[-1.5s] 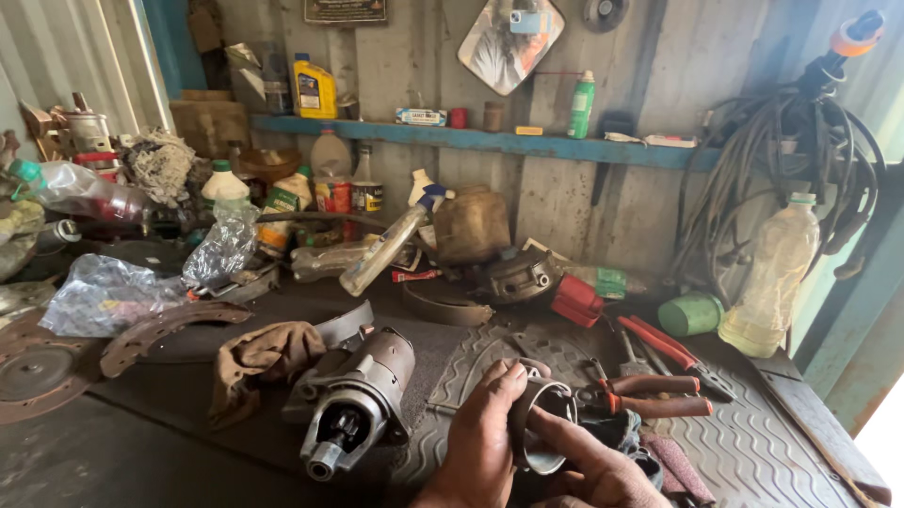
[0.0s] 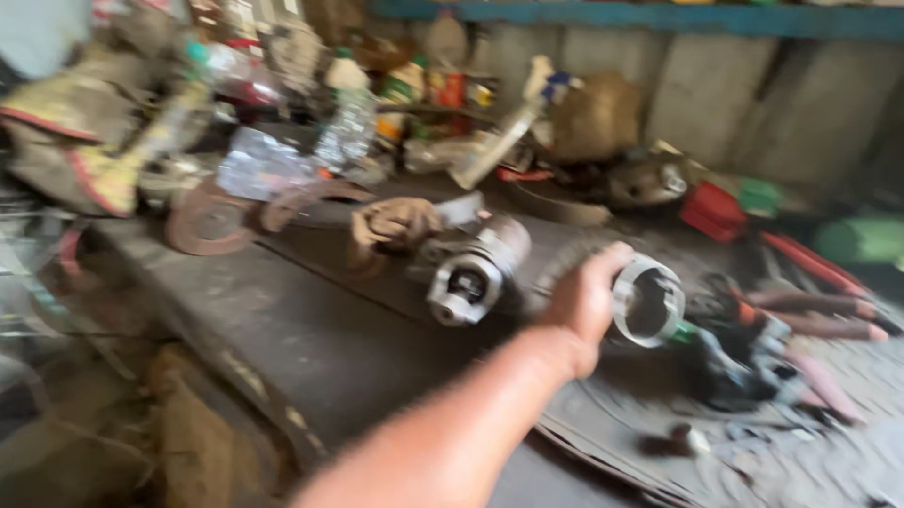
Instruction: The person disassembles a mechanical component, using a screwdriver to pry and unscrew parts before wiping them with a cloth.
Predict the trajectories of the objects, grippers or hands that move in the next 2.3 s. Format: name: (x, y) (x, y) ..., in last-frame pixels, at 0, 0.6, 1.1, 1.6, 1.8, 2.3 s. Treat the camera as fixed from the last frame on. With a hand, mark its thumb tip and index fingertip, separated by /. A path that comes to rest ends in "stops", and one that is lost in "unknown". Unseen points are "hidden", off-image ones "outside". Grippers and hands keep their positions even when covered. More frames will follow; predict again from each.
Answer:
round metal end cap: (647, 302) (654, 333) (660, 334) (653, 337) (662, 340) (673, 335)
dark blue-grey cloth: (742, 364) (742, 364) (742, 364) (742, 364) (745, 384) (829, 380)
left hand: (620, 246)/(640, 264) (642, 272)/(678, 295) (642, 274)/(672, 295) (632, 261)/(674, 297) (636, 255)/(677, 298) (637, 250)/(680, 290)
right hand: (671, 414)/(664, 376) (735, 415)/(734, 371) (751, 401)/(753, 352) (834, 385)/(841, 337) (746, 413)/(750, 362) (835, 393)/(831, 350)

